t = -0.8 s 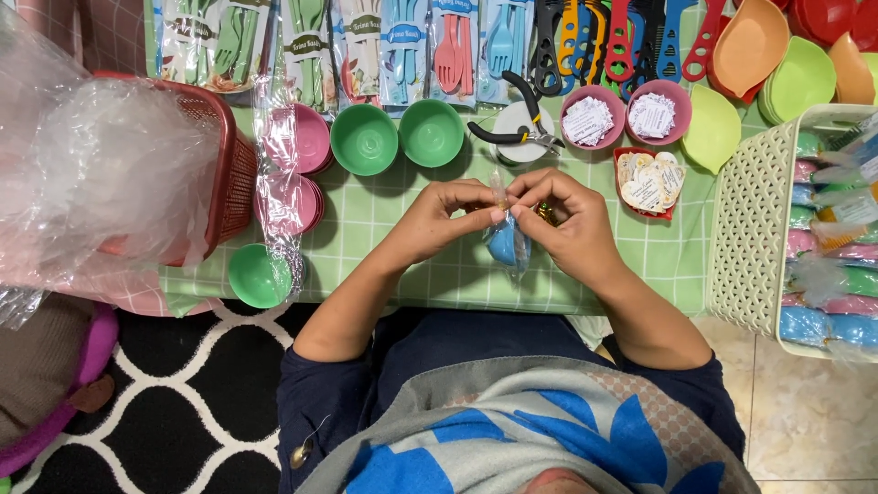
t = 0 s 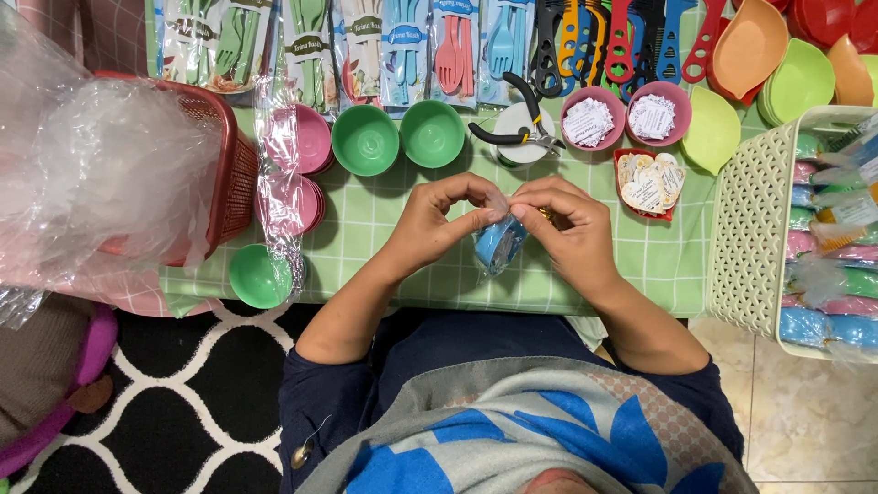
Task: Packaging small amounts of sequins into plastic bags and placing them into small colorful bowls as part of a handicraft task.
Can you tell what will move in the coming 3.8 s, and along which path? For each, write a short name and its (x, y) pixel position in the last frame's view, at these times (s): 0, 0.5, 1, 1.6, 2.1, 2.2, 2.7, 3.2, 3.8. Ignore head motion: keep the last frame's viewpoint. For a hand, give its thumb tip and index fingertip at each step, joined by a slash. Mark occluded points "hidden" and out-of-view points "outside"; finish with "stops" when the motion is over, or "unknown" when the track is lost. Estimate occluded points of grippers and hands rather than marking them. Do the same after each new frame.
blue bowl in clear plastic bag: (499, 240) (491, 240) (497, 242) (503, 254) (488, 226) (490, 230) (496, 247) (496, 254) (497, 225)
left hand: (503, 215)/(504, 202) (499, 208)/(495, 198) (501, 212)/(502, 197) (510, 229)/(508, 216) (507, 227)/(499, 198) (513, 226)/(501, 198) (516, 226)/(510, 205) (519, 234)/(512, 218) (500, 219)/(496, 175)
right hand: (512, 208)/(509, 204) (507, 210)/(504, 204) (508, 204)/(510, 200) (499, 211)/(505, 150) (512, 190)/(516, 188) (512, 192)/(516, 190) (519, 186)/(526, 184) (509, 195)/(510, 193) (506, 207)/(497, 201)

